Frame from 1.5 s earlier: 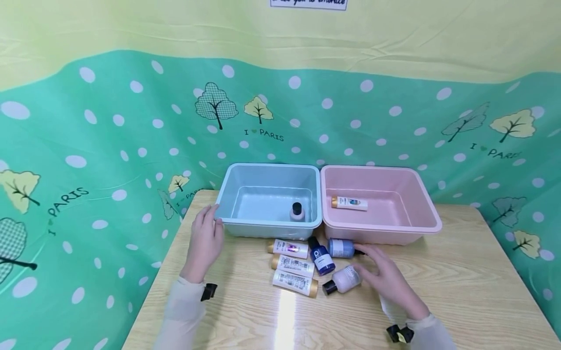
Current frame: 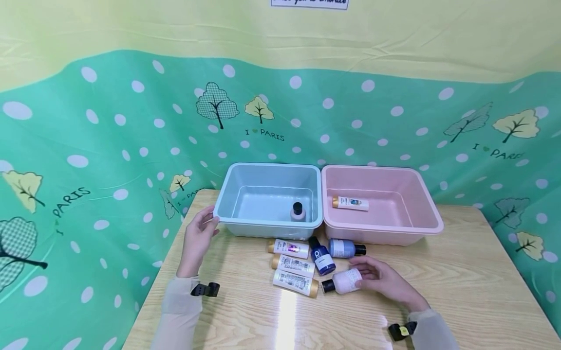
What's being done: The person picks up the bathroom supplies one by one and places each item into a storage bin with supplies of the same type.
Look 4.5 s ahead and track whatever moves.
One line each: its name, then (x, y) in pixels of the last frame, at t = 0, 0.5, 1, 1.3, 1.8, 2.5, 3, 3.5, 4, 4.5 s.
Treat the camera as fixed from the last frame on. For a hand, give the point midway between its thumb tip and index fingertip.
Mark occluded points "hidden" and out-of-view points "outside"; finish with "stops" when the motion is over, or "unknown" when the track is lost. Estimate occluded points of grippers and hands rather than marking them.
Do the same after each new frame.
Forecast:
pale pink bottle with black cap: (344, 282) (344, 282) (343, 280) (341, 271) (335, 240) (303, 176) (278, 157) (272, 174) (273, 204) (273, 204)
right hand: (351, 274) (353, 274) (354, 273) (354, 266) (350, 237) (316, 172) (286, 152) (275, 162) (280, 161) (298, 175)

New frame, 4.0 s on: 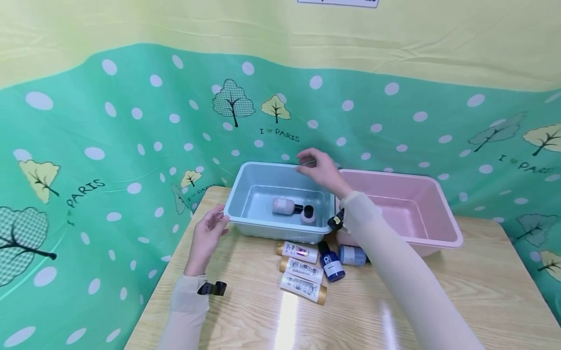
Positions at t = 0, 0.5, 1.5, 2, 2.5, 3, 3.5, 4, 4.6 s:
right hand: (294, 162) (314, 178) (344, 254) (334, 264) (329, 265) (329, 266) (334, 267) (343, 267) (345, 259)

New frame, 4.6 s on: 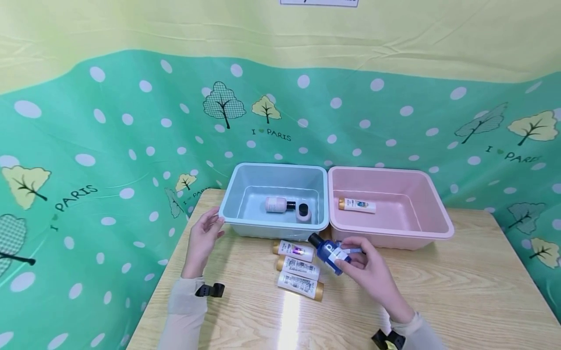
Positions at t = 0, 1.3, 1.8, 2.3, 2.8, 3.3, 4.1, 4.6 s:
dark blue bottle with black cap: (330, 253) (305, 168) (289, 175) (272, 216) stops
right hand: (338, 254) (315, 159) (296, 163) (298, 164) (306, 159) (325, 166) (364, 213) (369, 245)

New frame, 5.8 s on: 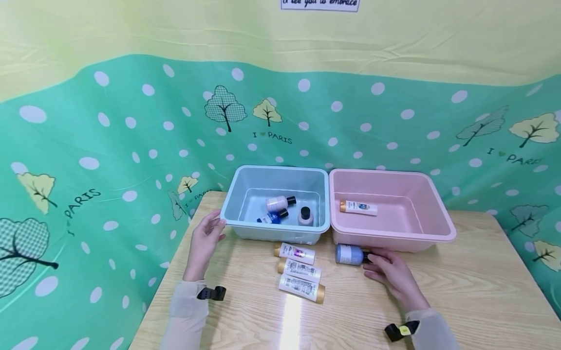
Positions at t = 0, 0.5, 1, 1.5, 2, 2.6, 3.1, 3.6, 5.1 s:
light blue bottle with black cap: (352, 255) (350, 262) (349, 264) (348, 265) (348, 256) (342, 219) (310, 174) (285, 165) (306, 205)
right hand: (369, 255) (368, 259) (366, 261) (365, 260) (367, 252) (360, 213) (329, 164) (297, 155) (313, 158)

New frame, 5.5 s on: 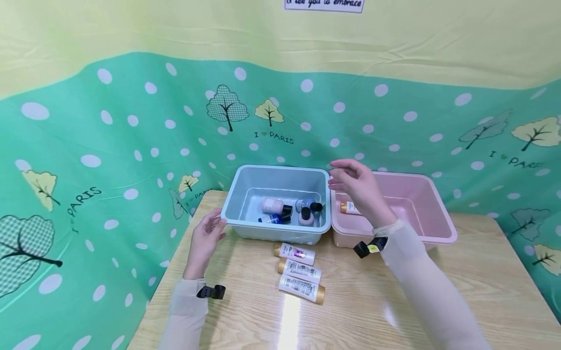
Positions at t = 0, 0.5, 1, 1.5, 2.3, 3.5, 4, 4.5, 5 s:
left hand: (218, 215) (218, 215) (217, 220) (237, 239) (270, 264) (283, 284) (283, 289) (286, 291) (286, 280)
right hand: (329, 167) (346, 179) (366, 190) (403, 202) (451, 219) (453, 225) stops

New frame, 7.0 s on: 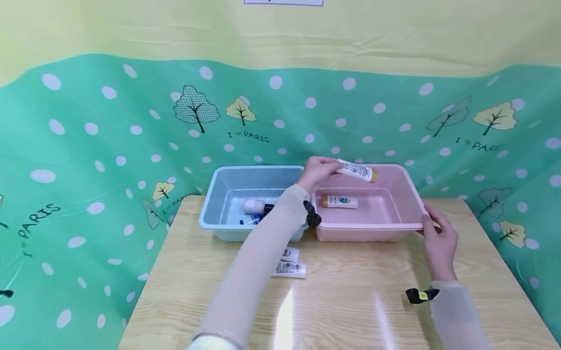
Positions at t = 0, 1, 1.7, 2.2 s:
white tube with gold cap: (357, 171) (345, 186) stops
left hand: (340, 164) (324, 160) (281, 217) (261, 255)

